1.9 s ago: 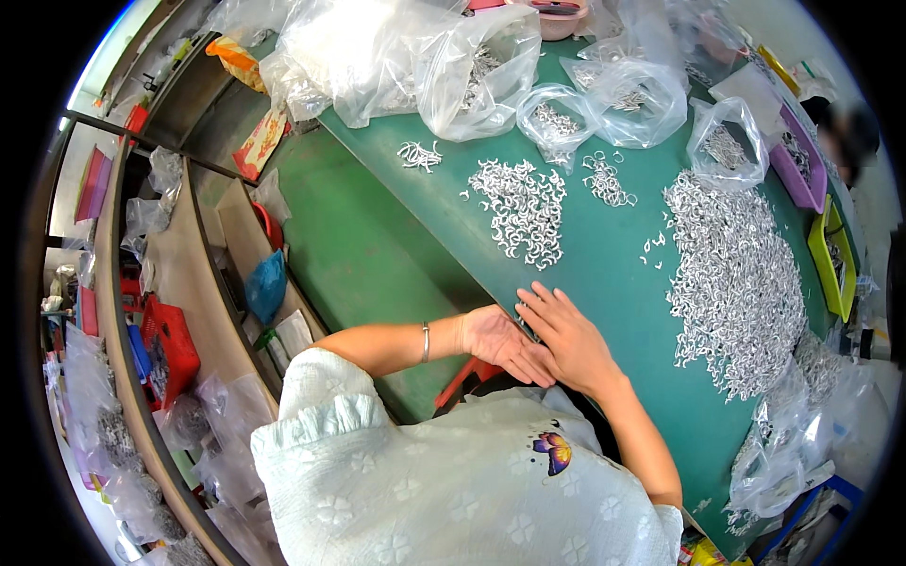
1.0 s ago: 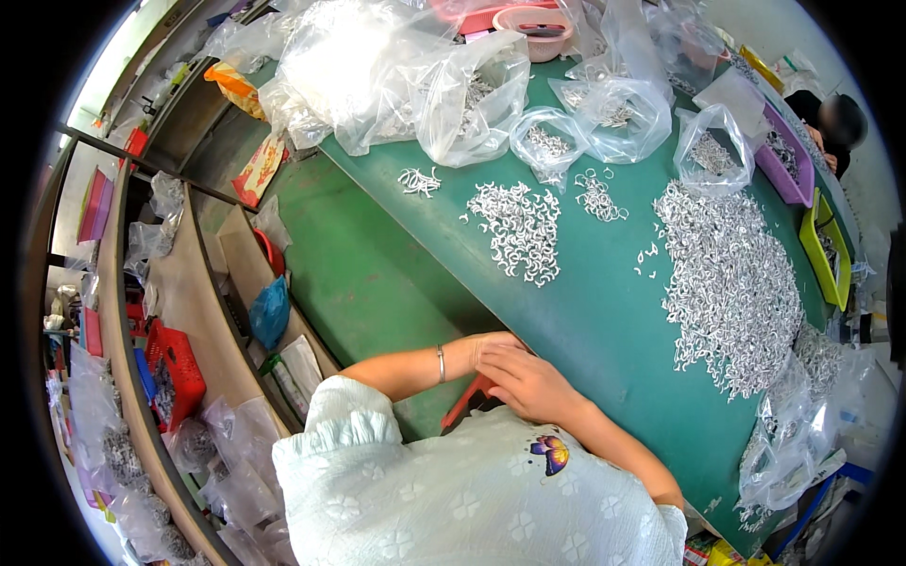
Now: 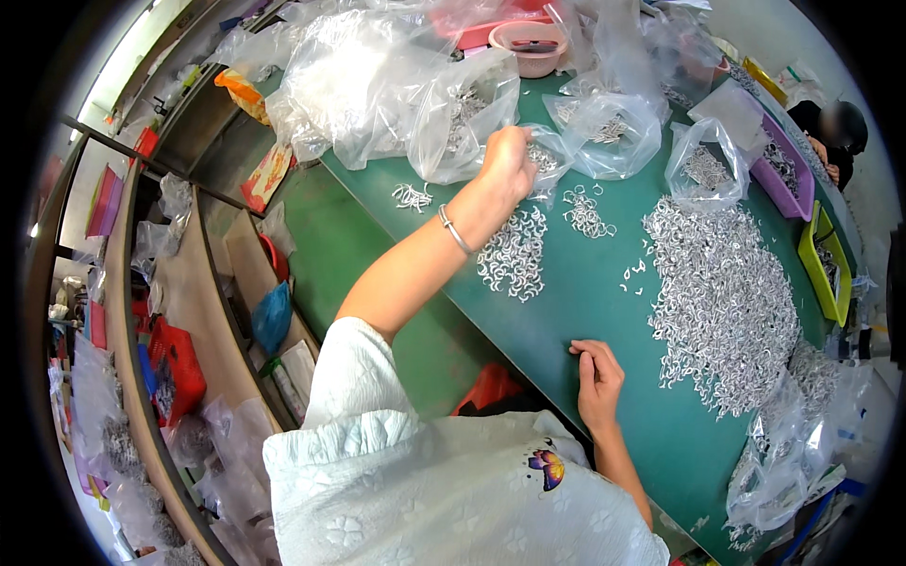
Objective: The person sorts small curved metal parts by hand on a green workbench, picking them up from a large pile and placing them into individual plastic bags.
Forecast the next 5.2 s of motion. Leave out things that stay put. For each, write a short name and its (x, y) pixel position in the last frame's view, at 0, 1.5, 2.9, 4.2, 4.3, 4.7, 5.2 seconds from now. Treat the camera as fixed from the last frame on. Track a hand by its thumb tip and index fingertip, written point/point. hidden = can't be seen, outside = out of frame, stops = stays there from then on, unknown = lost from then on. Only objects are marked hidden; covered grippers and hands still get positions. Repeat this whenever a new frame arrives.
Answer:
scoop of curved metal parts: (512, 269) (556, 289) (539, 144) hidden hidden hidden hidden
small heap of curved metal parts: (515, 238) (515, 238) (515, 238) (527, 255) (533, 260) (536, 275) (517, 279)
left hand: (530, 132)/(530, 132) (558, 301)/(547, 261) (504, 112)/(523, 108) (517, 240)/(524, 220) (521, 252)/(530, 230) (523, 285)/(533, 251) (502, 333)/(516, 348)
right hand: (584, 353)/(576, 345) (584, 286)/(565, 268) (583, 115)/(552, 109) (540, 263)/(535, 236) (545, 260)/(540, 235) (552, 298)/(547, 266) (547, 335)/(549, 290)

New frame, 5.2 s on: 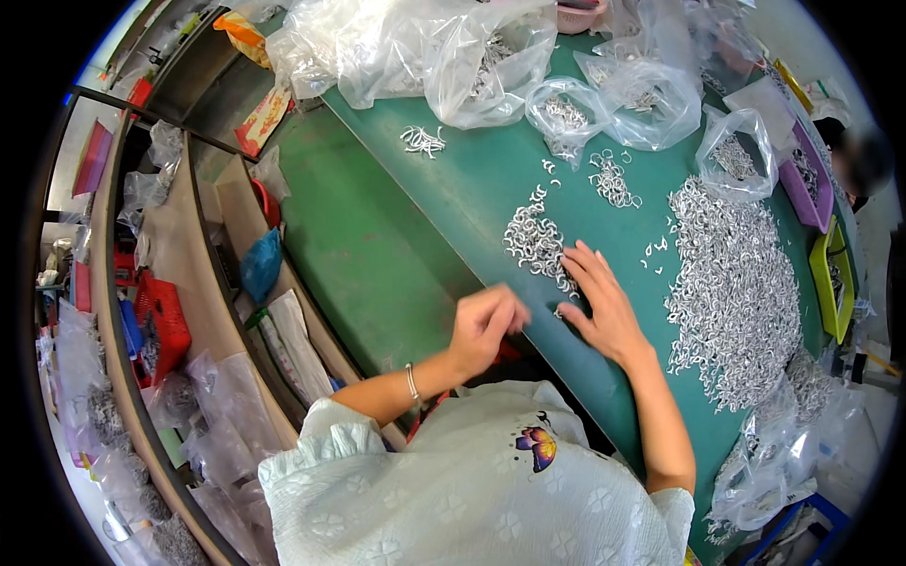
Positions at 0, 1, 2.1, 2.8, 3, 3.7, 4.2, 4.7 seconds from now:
small heap of curved metal parts: (537, 243) (537, 243) (537, 243) (537, 243) (544, 240) (531, 249) (525, 253) (520, 262)
left hand: (513, 298)/(526, 315) (531, 308)/(552, 337) (559, 70)/(578, 86) (521, 171)/(534, 162) (532, 201)/(534, 169) (459, 274)/(457, 247) (469, 277)/(448, 248) (464, 279)/(451, 248)
right hand: (559, 303)/(566, 255) (517, 393)/(509, 351) (569, 354)/(565, 333) (578, 286)/(574, 254) (553, 190)/(552, 157) (555, 255)/(551, 224) (542, 287)/(547, 253) (532, 301)/(540, 266)

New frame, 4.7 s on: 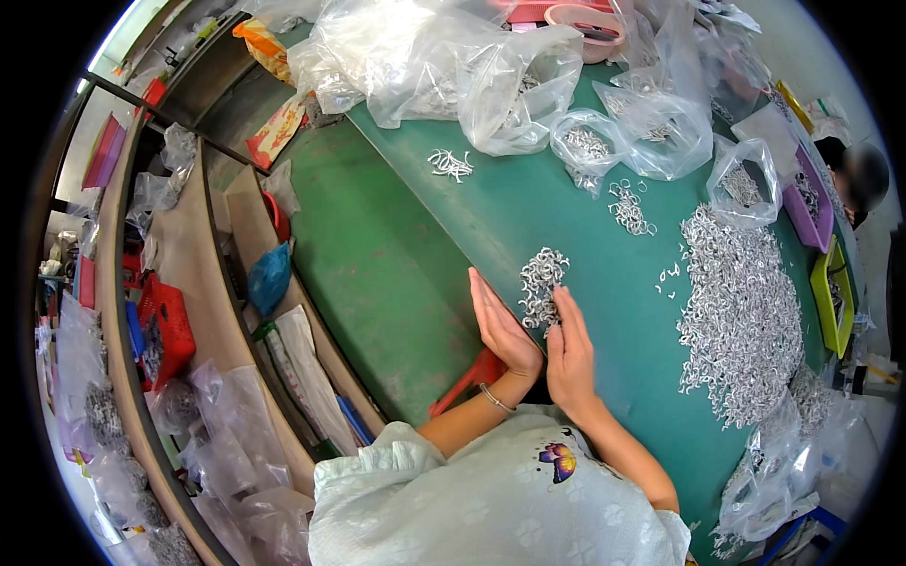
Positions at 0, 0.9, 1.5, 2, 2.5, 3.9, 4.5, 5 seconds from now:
small heap of curved metal parts: (542, 287) (497, 302) (488, 294) (495, 300) (498, 316) hidden hidden hidden
small bunch of curved metal parts: hidden (542, 269) (542, 269) (542, 269) (542, 269) (542, 269) (499, 279) (468, 285)
left hand: (487, 303)/(472, 272) (471, 294)/(475, 265) (468, 288)/(480, 263) (467, 285)/(476, 264) (483, 296)/(494, 281) (556, 123)/(563, 108) (461, 276)/(455, 248) (462, 272)/(465, 252)
right hand: (552, 325)/(559, 291) (514, 309)/(498, 286) (494, 305)/(487, 278) (514, 305)/(500, 289) (523, 302)/(497, 301) (573, 313)/(557, 307) (500, 287)/(501, 258) (474, 284)/(458, 266)

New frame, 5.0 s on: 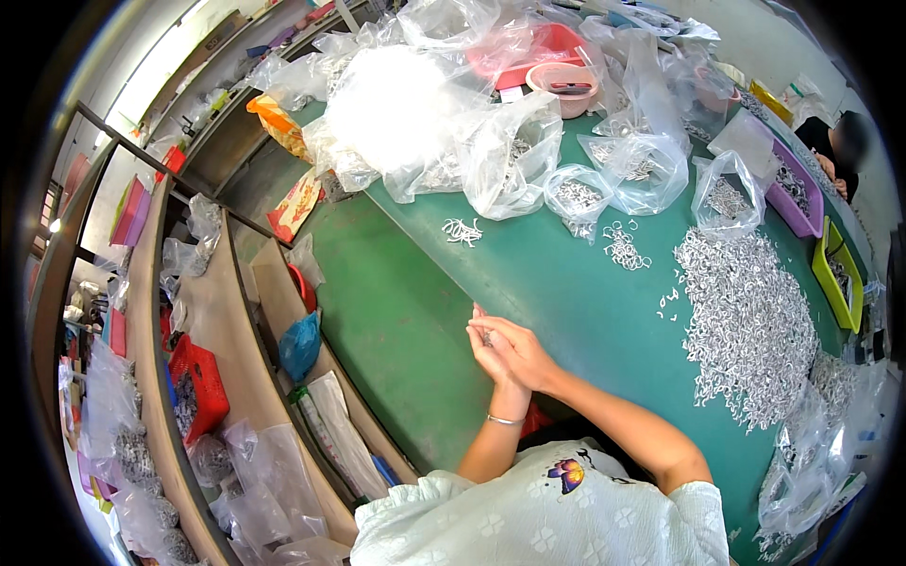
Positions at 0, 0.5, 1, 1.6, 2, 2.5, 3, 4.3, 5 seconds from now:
small bunch of curved metal parts: (487, 337) (499, 338) (490, 368) (563, 176) hidden hidden hidden hidden hidden
left hand: (482, 328)/(483, 309) (477, 321)/(483, 308) (471, 346)/(474, 337) (534, 152)/(558, 151) (559, 151)/(583, 154) (571, 198)/(567, 196) (661, 263)/(675, 235) (648, 402)/(677, 384) (640, 433)/(674, 407)
right hand: (492, 334)/(476, 320) (539, 313)/(513, 310) (586, 348)/(560, 347) (604, 382)/(597, 377) (601, 381)/(595, 376) (677, 398)/(688, 383) (708, 371)/(731, 352) (684, 441)/(701, 415) (693, 452)/(717, 426)

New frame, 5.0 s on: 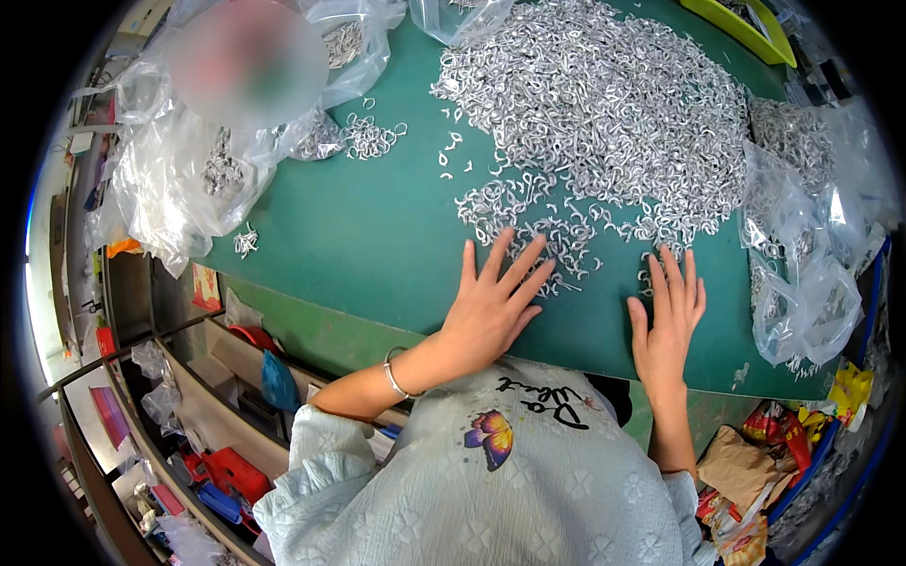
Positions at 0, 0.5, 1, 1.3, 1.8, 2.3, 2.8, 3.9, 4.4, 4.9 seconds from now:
scattered batch of curved metal parts: (527, 224) (520, 218) (520, 220) (518, 220) (517, 221) (511, 219) (501, 225) stops
left hand: (533, 312)/(554, 264) (526, 280)/(544, 239) (548, 297)/(568, 254) (548, 323)/(575, 282) (526, 316)/(550, 286) (536, 298)/(552, 266) (527, 327)/(547, 287) (536, 328)/(560, 301) (569, 320)/(588, 301) (585, 327)/(600, 299)
right hand: (622, 303)/(639, 259) (603, 292)/(627, 244) (597, 312)/(622, 261) (593, 326)/(610, 272) (602, 336)/(618, 286) (610, 304)/(638, 254) (578, 356)/(583, 297) (594, 331)/(608, 285) (628, 286)/(634, 273) (633, 304)/(636, 303)

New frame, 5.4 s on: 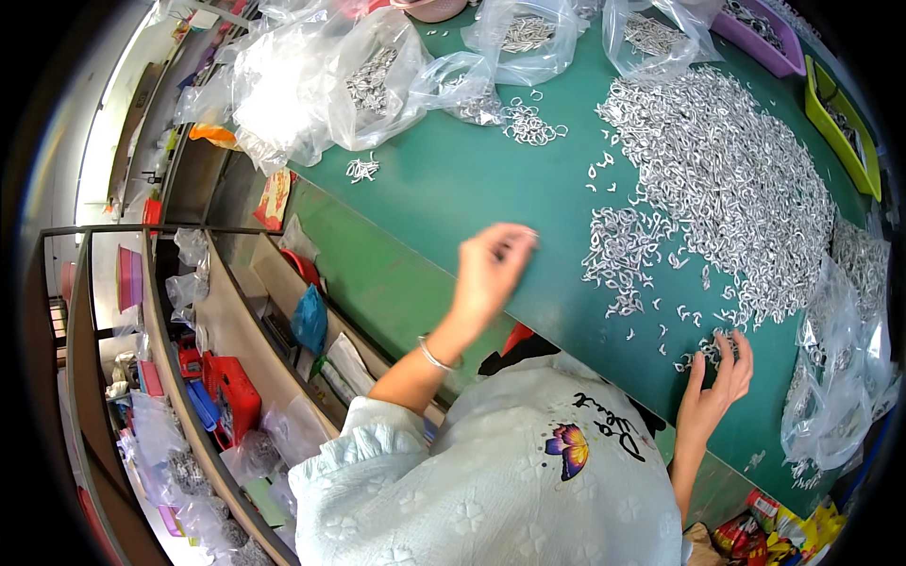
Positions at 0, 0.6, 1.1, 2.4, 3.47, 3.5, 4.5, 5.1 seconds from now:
left hand: (532, 243)/(535, 240) (578, 240)/(586, 215) (607, 340)/(622, 324) (651, 365)/(684, 349) (642, 373)/(661, 366) (640, 374)/(659, 368) (631, 368)/(644, 355) (625, 364)/(646, 354)
right hand: (698, 358)/(715, 337) (653, 378)/(673, 334) (646, 382)/(670, 349) (655, 393)/(693, 358) (642, 417)/(667, 391) (642, 415)/(665, 391) (656, 388)/(673, 362) (667, 398)/(681, 377)

